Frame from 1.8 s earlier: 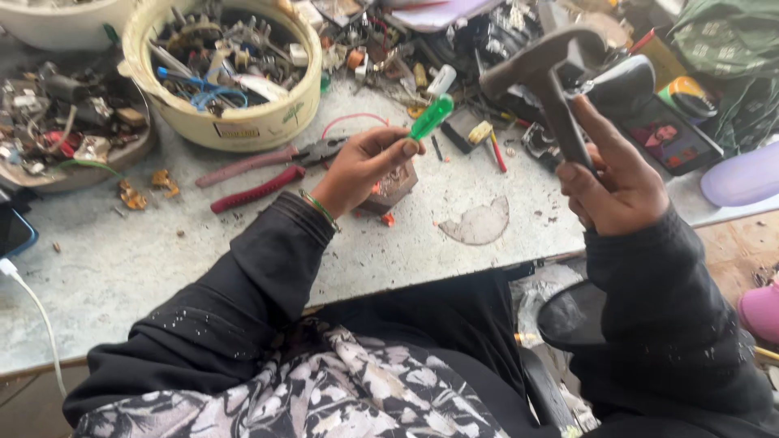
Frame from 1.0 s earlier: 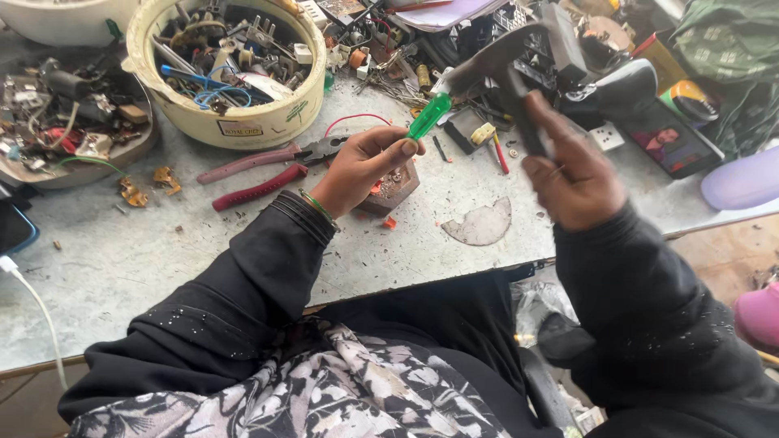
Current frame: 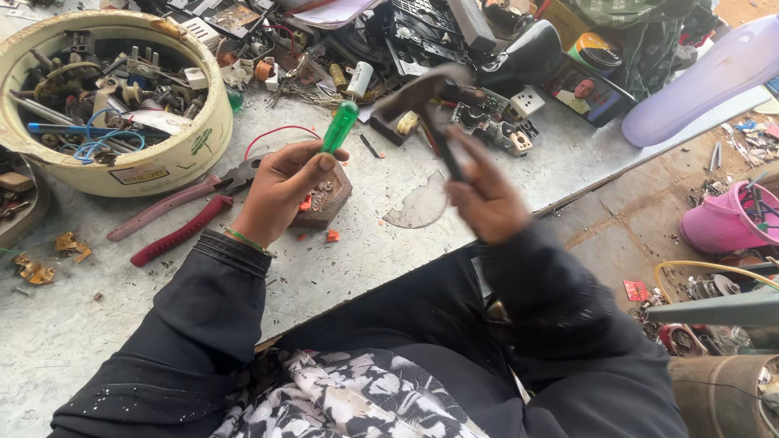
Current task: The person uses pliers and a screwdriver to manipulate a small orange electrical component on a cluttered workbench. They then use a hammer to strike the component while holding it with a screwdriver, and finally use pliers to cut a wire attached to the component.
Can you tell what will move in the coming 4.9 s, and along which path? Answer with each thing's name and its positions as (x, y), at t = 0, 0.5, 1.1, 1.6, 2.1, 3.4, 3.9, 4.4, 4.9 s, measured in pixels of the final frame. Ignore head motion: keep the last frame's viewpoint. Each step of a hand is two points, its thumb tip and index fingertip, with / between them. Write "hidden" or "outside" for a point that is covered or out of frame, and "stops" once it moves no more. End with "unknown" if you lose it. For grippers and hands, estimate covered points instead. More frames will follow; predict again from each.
green-handled screwdriver: (335, 137) (342, 130) (340, 131) (344, 132) (343, 131) (290, 114) (263, 115) (240, 114) (237, 118)
claw hammer: (432, 125) (463, 121) (410, 152) (485, 66) (413, 94) (354, 151) (365, 163) stops
small orange coil component: (306, 203) (306, 203) (306, 203) (306, 203) (306, 203) (306, 203) (290, 195) stops
left hand: (327, 161)/(342, 154) (331, 154)/(347, 150) (330, 156)/(346, 150) (333, 157)/(348, 152) (332, 155)/(350, 154) (297, 134)/(313, 116) (269, 132)/(286, 117) (250, 135)/(264, 115) (248, 138)/(264, 120)
right hand: (460, 184)/(463, 145) (482, 185)/(478, 132) (431, 191)/(428, 165) (528, 112)/(496, 105) (487, 117)/(481, 77) (386, 167)/(360, 142) (318, 211)/(306, 176) (309, 216)/(296, 178) (314, 219)/(313, 188)

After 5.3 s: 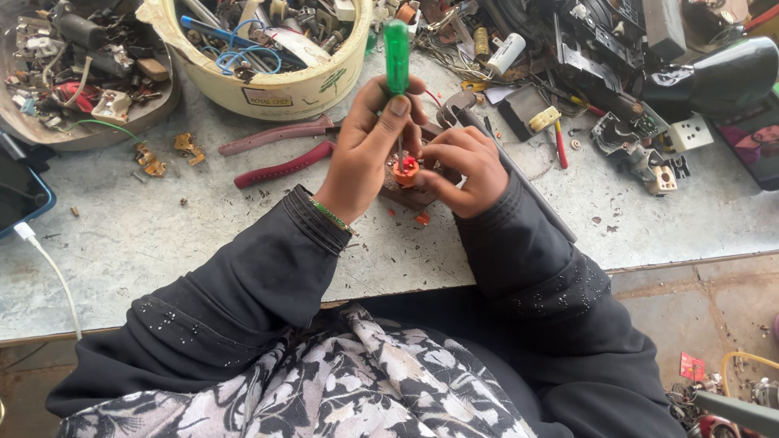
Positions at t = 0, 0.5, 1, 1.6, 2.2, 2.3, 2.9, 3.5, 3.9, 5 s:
green-handled screwdriver: (398, 78) (404, 81) (417, 91) (423, 74) (405, 74) (408, 74) (436, 82) (442, 91) (448, 87) (384, 52)
claw hammer: (506, 165) (506, 165) (506, 165) (506, 165) (506, 165) (517, 157) (630, 78) (601, 70) (651, 97) (498, 121)
small orange coil component: (405, 169) (407, 173) (410, 173) (412, 174) (421, 180) stops
left hand: (397, 100)/(420, 86) (404, 104)/(427, 93) (418, 115)/(439, 103) (419, 100)/(445, 87) (400, 98)/(424, 100) (403, 97)/(426, 101) (426, 107)/(446, 109) (433, 113)/(451, 117) (436, 113)/(455, 115) (387, 78)/(410, 67)
right hand: (416, 182)/(420, 157) (418, 192)/(422, 160) (417, 191)/(423, 158) (413, 190)/(417, 156) (437, 177)/(458, 140) (472, 173)/(498, 141) (583, 167)/(605, 129) (614, 148)/(630, 66) (643, 171)/(690, 63) (513, 144)/(498, 106)

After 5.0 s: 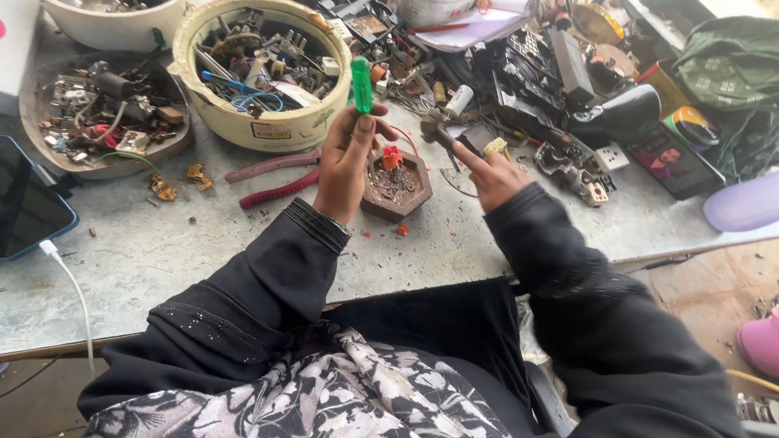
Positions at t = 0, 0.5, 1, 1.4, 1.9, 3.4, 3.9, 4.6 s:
green-handled screwdriver: (363, 100) (361, 102) (347, 103) (344, 107) (359, 110) (360, 116) (364, 117) (348, 112)
small orange coil component: (391, 158) (390, 154) (382, 133) (388, 141) (378, 151) (402, 158) (390, 171) (400, 151)
left hand: (366, 119)/(384, 111) (366, 122)/(380, 111) (354, 122)/(369, 108) (358, 126)/(363, 105) (371, 128)/(377, 109) (372, 136)/(382, 127) (375, 137)/(383, 126) (362, 128)/(369, 116)
right hand: (474, 175)/(458, 145) (398, 178)/(406, 148) (397, 183)/(399, 158) (401, 189)/(394, 158) (401, 186)/(388, 157) (396, 202)/(389, 165) (392, 212)/(384, 175) (407, 165)/(392, 159)

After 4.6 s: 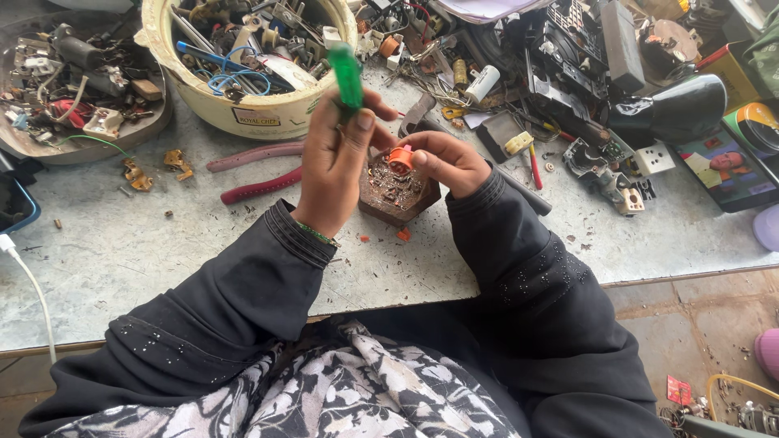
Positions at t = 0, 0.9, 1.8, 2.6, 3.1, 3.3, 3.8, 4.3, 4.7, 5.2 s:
green-handled screwdriver: (349, 95) (383, 115) (347, 98) (360, 111) (368, 115) (369, 117) (370, 119) (345, 113) (362, 112) (367, 118)
small orange coil component: (400, 158) (417, 137) (386, 184) stops
left hand: (365, 115)/(374, 100) (396, 138)/(395, 118) (357, 117)/(357, 78) (370, 129)/(371, 92) (376, 134)/(379, 99) (377, 135)/(382, 101) (378, 137)/(382, 104) (358, 135)/(359, 109) (371, 134)/(376, 100) (375, 138)/(381, 105)
right hand: (418, 154)/(402, 145) (426, 151)/(420, 122) (393, 204)/(383, 169) (388, 199)/(389, 166) (391, 201)/(387, 159) (391, 202)/(388, 163) (389, 201)/(386, 166) (370, 203)/(372, 177) (383, 200)/(386, 170) (382, 202)/(383, 168)

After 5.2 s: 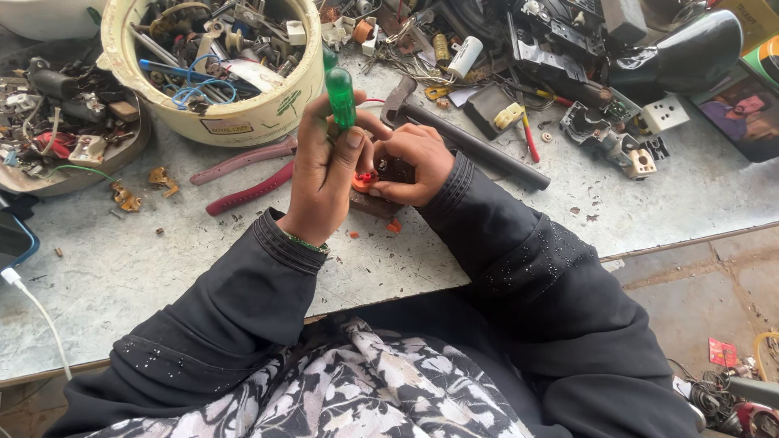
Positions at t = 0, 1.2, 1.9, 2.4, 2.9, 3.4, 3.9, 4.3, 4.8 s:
green-handled screwdriver: (343, 111) (349, 85) (350, 72) (381, 78) (385, 84) (393, 87) (395, 94) (385, 89) (395, 94)
claw hammer: (466, 142) (441, 127) (442, 124) (449, 121) (483, 98) (623, 27) outside (628, 23) outside
left hand: (353, 130)/(356, 95) (358, 107)/(364, 104) (354, 84)/(372, 70) (380, 90)/(397, 94) (388, 96)/(400, 97) (400, 102)/(406, 98) (401, 108)/(404, 101) (391, 102)/(399, 100) (400, 110)/(403, 108)
right hand: (377, 193)/(374, 159) (458, 148)/(462, 125) (454, 141)/(459, 118) (467, 145)/(469, 114) (491, 140)/(496, 112) (588, 99)/(591, 61) (659, 42)/(640, 39) (601, 95)/outside (597, 65)/outside

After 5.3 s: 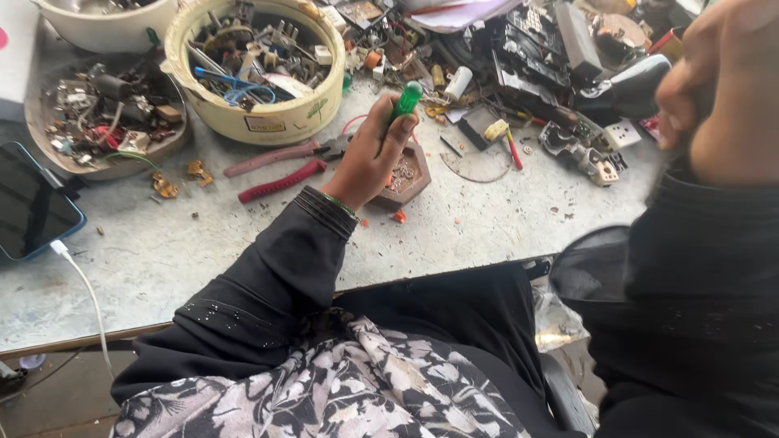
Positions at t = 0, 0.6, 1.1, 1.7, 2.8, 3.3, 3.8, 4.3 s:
green-handled screwdriver: (404, 108) (359, 85) (359, 97) (350, 93) (376, 123) (394, 122) stops
claw hammer: (547, 89) (504, 121) (421, 130) (421, 130) (421, 130) (421, 130) (421, 130) hidden
small orange coil component: (389, 180) (389, 180) (389, 180) (388, 162) (408, 117) (406, 113) (410, 119) (414, 120)
left hand: (409, 120)/(410, 116) (367, 97)/(380, 96) (365, 105)/(377, 104) (354, 101)/(368, 101) (394, 149)/(392, 118) (395, 153)/(388, 123) (396, 155)/(392, 130) (399, 161)/(395, 130)
right hand: (582, 83)/(602, 1) (508, 153)/(508, 107) (463, 136)/(456, 125) (413, 185)/(396, 156) (403, 159)/(412, 128) (413, 148)/(411, 138) (414, 156)/(414, 144) (409, 151)/(406, 139)

